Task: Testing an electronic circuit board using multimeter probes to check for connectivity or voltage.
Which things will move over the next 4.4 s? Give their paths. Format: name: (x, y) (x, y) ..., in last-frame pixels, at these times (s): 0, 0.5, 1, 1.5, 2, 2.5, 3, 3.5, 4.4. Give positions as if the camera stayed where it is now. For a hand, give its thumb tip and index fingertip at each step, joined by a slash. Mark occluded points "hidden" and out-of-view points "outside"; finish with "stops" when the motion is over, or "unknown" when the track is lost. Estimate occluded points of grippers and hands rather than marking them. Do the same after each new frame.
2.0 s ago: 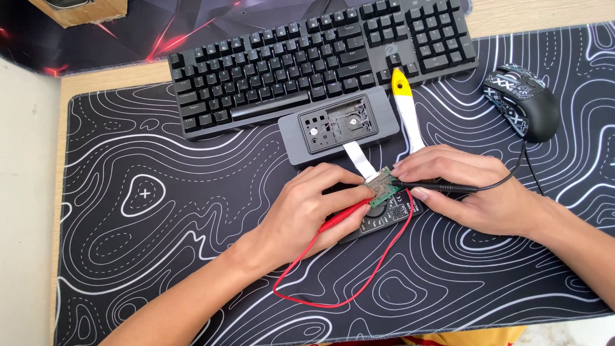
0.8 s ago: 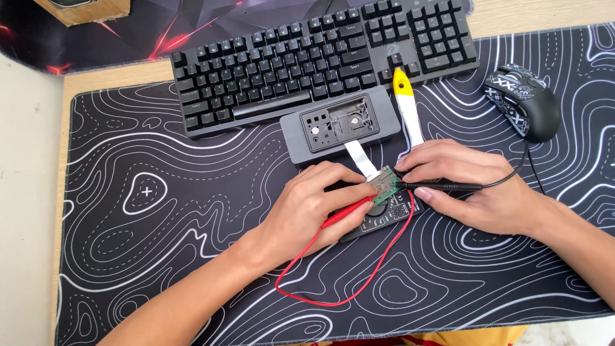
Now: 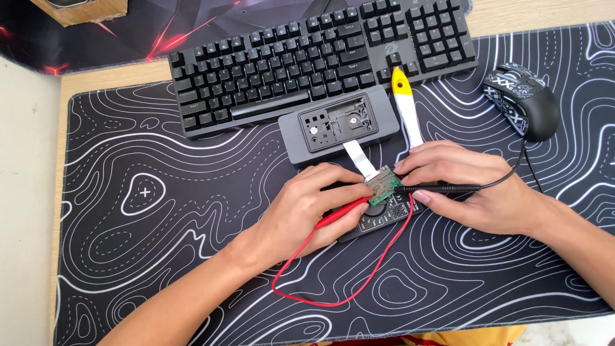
black multimeter probe: (442, 188) (443, 189) (443, 189) (440, 191) (440, 190) (439, 188) (421, 183) (407, 182) (427, 198)
right hand: (416, 199)/(403, 185) (416, 198)/(403, 184) (417, 200)/(402, 185) (414, 203)/(401, 186) (414, 201)/(400, 185) (415, 198)/(400, 183) (405, 228)/(388, 182) (385, 228)/(376, 176) (408, 207)/(387, 193)

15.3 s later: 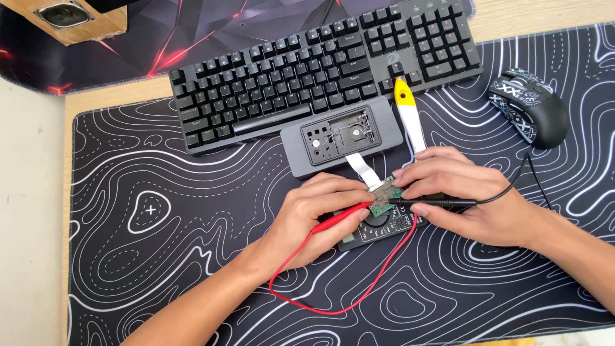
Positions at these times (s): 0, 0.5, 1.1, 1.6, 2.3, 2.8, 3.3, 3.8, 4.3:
black multimeter probe: (436, 202) (440, 201) (443, 195) (444, 195) (447, 193) (448, 191) stops
right hand: (413, 214)/(403, 198) (416, 211)/(406, 196) (416, 203)/(409, 193) (417, 205)/(408, 192) (421, 201)/(410, 189) (422, 199)/(413, 187) stops

